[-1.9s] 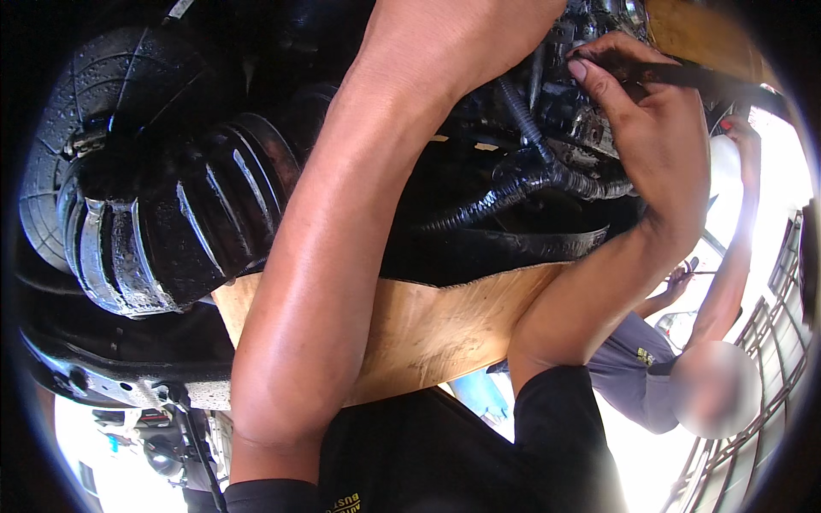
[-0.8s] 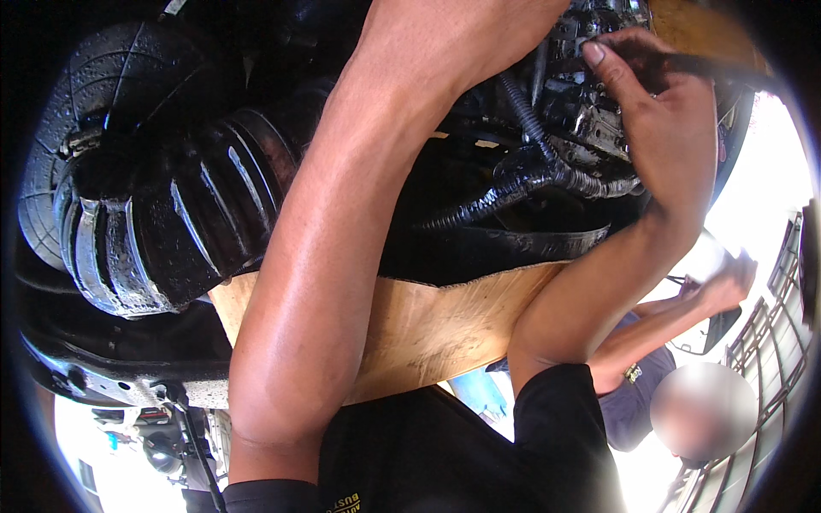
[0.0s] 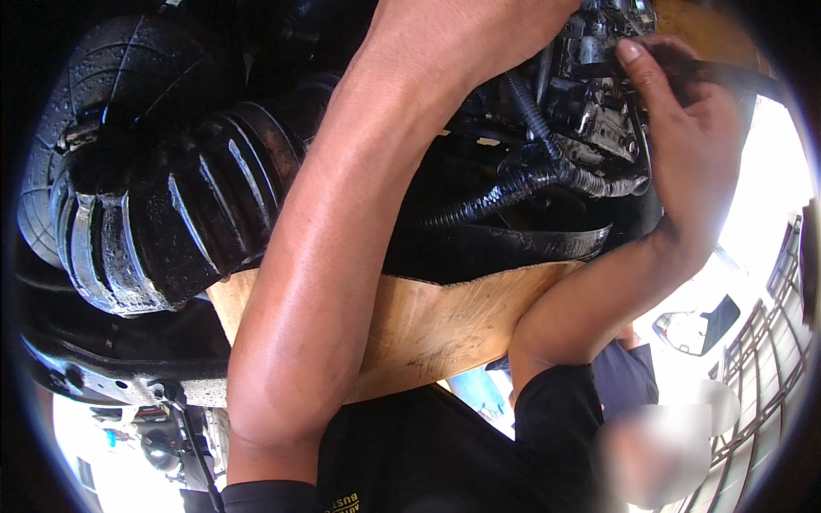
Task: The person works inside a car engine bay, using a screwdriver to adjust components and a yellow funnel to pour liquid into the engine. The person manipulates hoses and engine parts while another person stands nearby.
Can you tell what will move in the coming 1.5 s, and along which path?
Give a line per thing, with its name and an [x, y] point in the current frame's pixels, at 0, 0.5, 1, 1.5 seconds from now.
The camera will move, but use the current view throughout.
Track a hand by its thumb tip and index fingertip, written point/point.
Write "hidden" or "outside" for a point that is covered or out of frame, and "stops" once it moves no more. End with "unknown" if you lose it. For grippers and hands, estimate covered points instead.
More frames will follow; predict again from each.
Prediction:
black and orange hacksaw blade: [712, 73] [706, 49] [702, 38] [721, 70]
right hand: [623, 42]/[635, 46] [615, 32]/[632, 48] [608, 28]/[640, 62] [641, 32]/[640, 30]

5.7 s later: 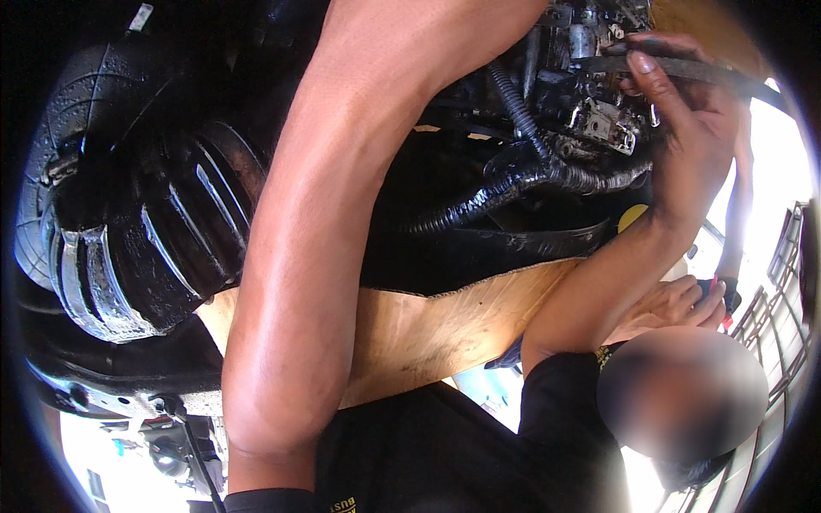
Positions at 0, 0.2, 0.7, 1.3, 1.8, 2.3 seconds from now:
black and orange hacksaw blade: [706, 73] [705, 59] [714, 74] [688, 66] [648, 39] [634, 23]
right hand: [638, 54]/[639, 38] [609, 47]/[605, 35] [656, 69]/[633, 54] [664, 104]/[604, 93] [611, 51]/[597, 67] [570, 31]/[573, 24]

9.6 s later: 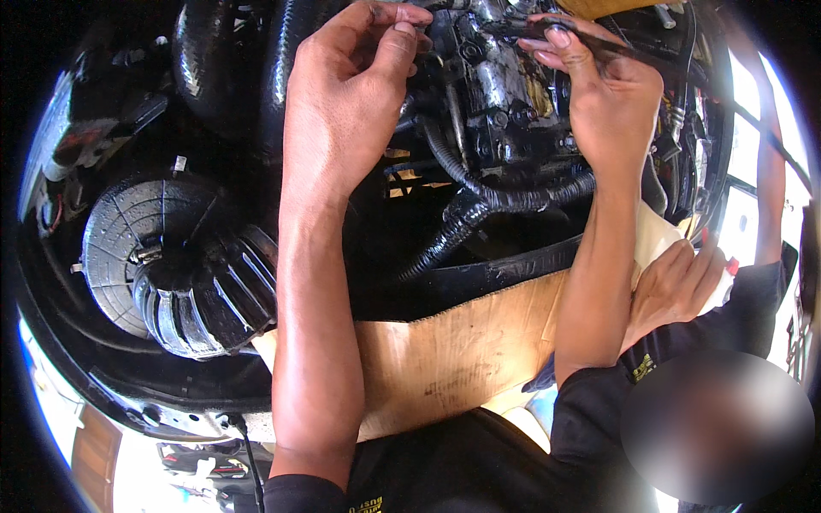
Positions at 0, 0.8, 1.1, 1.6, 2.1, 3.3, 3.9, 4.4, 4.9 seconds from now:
black and orange hacksaw blade: [667, 68] [628, 67] hidden hidden hidden hidden hidden hidden hidden
left hand: [414, 20]/[427, 23] [408, 32]/[414, 24] [427, 39]/[431, 38] outside [448, 27]/[442, 16] [455, 35]/[449, 32] stops
right hand: [555, 34]/[544, 24] [516, 32]/[539, 24] [523, 27]/[533, 33] [519, 31]/[528, 16] [534, 28]/[531, 14] [560, 27]/[583, 14] [564, 16]/[578, 14] [569, 19]/[556, 4] [627, 62]/[589, 19]

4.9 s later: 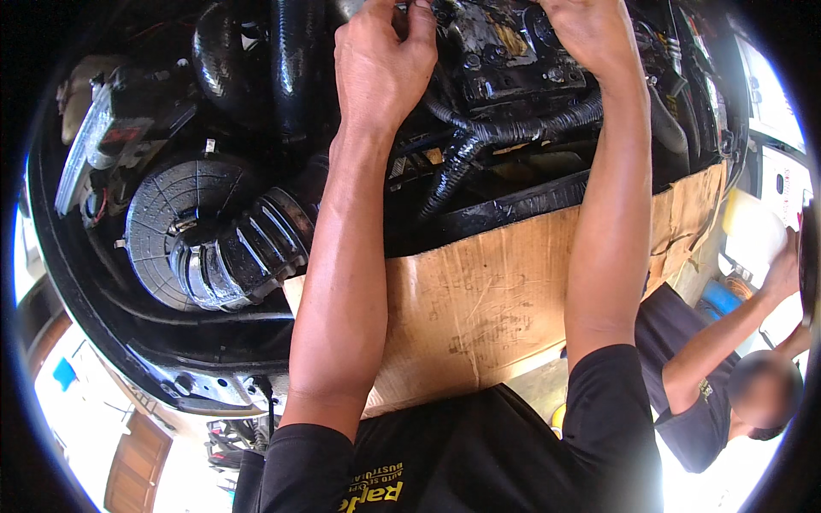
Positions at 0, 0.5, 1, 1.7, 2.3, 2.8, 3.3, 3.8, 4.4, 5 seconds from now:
black and orange hacksaw blade: hidden [600, 3] [610, 1] hidden hidden hidden [607, 17] [607, 44] [620, 122] [634, 123]
right hand: outside outside outside outside outside outside [521, 18]/outside [535, 28]/[538, 19] [525, 27]/[524, 11] [536, 38]/[538, 19]

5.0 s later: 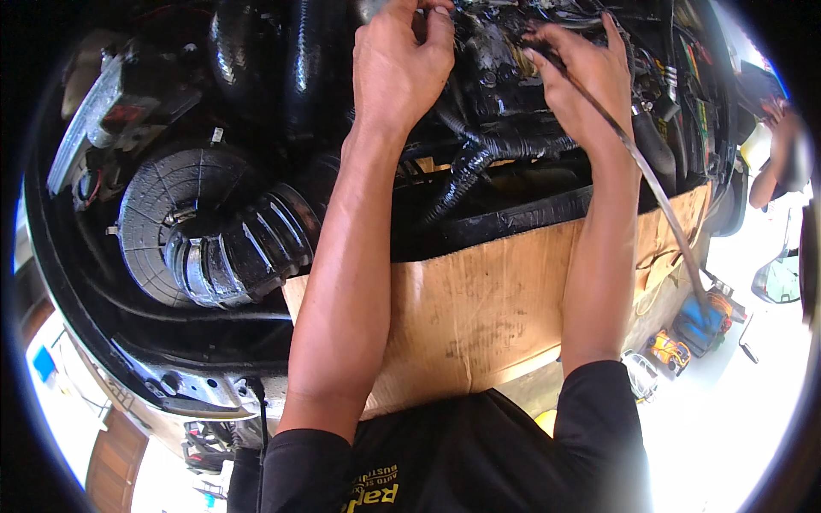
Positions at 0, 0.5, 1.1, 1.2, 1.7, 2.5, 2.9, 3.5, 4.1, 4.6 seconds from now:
black and orange hacksaw blade: [629, 145] [614, 64] [536, 154] [526, 141] [524, 154] [542, 176] [533, 163] [540, 178] [536, 181] [536, 168]
left hand: [443, 6]/[440, 9] [442, 7]/[440, 6] [572, 131]/[583, 83] [576, 97]/[542, 93] [550, 112]/[558, 123] [553, 134]/[562, 145] [550, 118]/[563, 130] [546, 130]/[559, 141] [546, 135]/[558, 143] [544, 122]/[559, 132]
right hand: [545, 60]/[548, 41] [533, 37]/[535, 24] [533, 51]/[524, 29] [524, 54]/[520, 30] [534, 81]/[525, 44] [545, 81]/[520, 47] [543, 76]/[518, 41] [546, 77]/[522, 41] [541, 77]/[513, 43] [542, 72]/[516, 38]

